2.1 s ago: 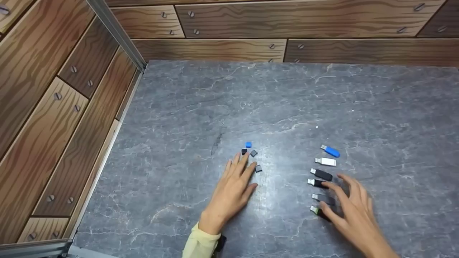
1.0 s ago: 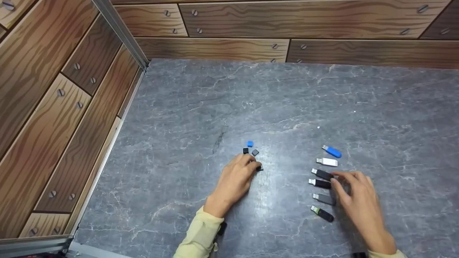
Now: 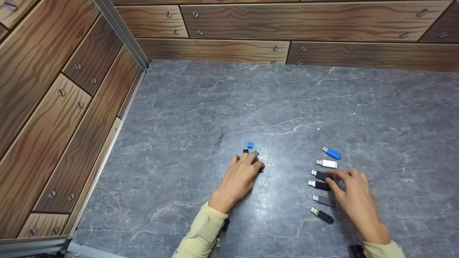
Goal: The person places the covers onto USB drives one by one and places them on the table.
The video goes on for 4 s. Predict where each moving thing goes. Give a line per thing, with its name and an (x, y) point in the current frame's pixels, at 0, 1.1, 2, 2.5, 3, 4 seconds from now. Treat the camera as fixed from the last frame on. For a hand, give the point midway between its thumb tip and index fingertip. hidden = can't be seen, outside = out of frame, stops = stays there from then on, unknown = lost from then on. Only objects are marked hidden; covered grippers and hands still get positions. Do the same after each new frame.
dark grey USB drive: (322, 176) (324, 177) (318, 177) (312, 179) (306, 181) (296, 188)
dark grey USB cap: (260, 169) (260, 169) (265, 168) (268, 168) (272, 174) (278, 186)
left hand: (267, 170) (267, 173) (273, 171) (275, 171) (278, 177) (284, 189)
right hand: (331, 178) (333, 181) (325, 182) (321, 183) (316, 184) (306, 190)

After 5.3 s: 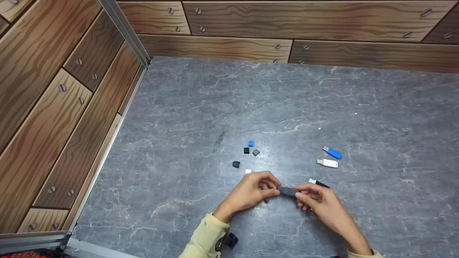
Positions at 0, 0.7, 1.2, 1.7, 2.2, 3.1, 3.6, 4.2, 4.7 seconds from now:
dark grey USB drive: (290, 191) (290, 190) (290, 192) (289, 194) (286, 198) (283, 202) stops
dark grey USB cap: (280, 189) (279, 187) (280, 191) (280, 191) (277, 196) (273, 200) stops
left hand: (285, 192) (284, 190) (285, 193) (285, 194) (281, 200) (278, 203) (277, 203) (277, 203) (278, 197)
right hand: (298, 192) (298, 193) (298, 195) (297, 197) (294, 200) (292, 203) stops

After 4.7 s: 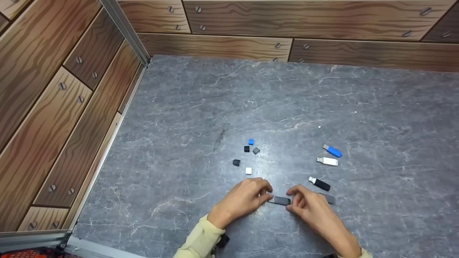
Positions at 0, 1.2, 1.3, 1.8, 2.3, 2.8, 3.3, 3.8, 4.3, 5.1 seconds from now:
light grey USB drive: (327, 199) hidden hidden (323, 197) (325, 197) (325, 197) (323, 194) (317, 189) (307, 185) (296, 185)
light grey USB cap: (256, 150) (256, 150) (256, 150) (256, 150) (256, 150) (259, 150) (256, 143) (257, 151) (265, 164) (270, 179)
left hand: (278, 195) (260, 153) (261, 152) (263, 152) (263, 153) (265, 153) (262, 148) (262, 155) (270, 168) (275, 183)
right hand: (291, 202) (315, 196) (317, 196) (326, 198) (329, 200) (333, 202) (331, 199) (326, 194) (317, 189) (306, 188)

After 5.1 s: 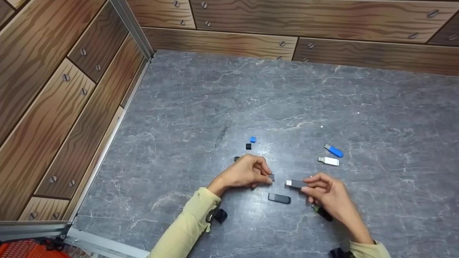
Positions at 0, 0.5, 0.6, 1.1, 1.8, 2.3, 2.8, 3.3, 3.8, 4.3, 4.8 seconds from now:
light grey USB drive: (297, 184) (292, 184) (291, 184) (288, 185) (287, 185) (286, 184) stops
right hand: (307, 187) (302, 188) (301, 188) (297, 188) (296, 188) (293, 187) stops

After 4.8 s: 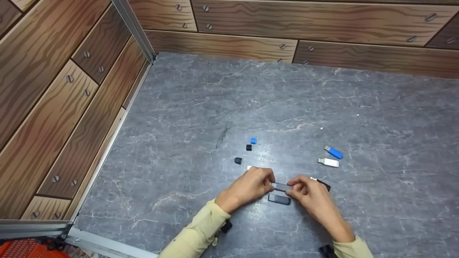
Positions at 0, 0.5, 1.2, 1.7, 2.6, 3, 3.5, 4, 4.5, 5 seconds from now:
black and green USB drive: hidden hidden (323, 213) (323, 213) (322, 212) (322, 211) (321, 205) (320, 199) (313, 193) (305, 193)
rounded black USB cap: (238, 161) (238, 161) hidden hidden (238, 161) (238, 160) (238, 159) (243, 157) (251, 164) (259, 173)
left hand: (279, 187) (274, 175) (255, 160) (253, 152) (248, 158) (246, 163) (246, 163) (251, 161) (259, 167) (266, 175)
right hand: (292, 190) (294, 186) (313, 188) (322, 202) (323, 215) (325, 214) (325, 208) (323, 201) (317, 194) (310, 193)

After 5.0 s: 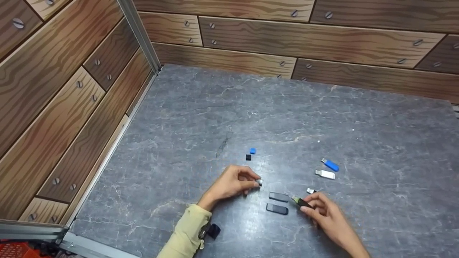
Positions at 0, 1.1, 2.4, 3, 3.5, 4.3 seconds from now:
black and green USB drive: (302, 204) (294, 197) (292, 198) (292, 198) (290, 193) (285, 187)
rounded black USB cap: (258, 182) (277, 192) (283, 193) (283, 194) (281, 189) (275, 185)
left hand: (265, 185) (281, 194) (287, 196) (288, 196) (287, 191) (280, 187)
right hand: (307, 204) (304, 198) (302, 199) (300, 198) (299, 194) (292, 190)

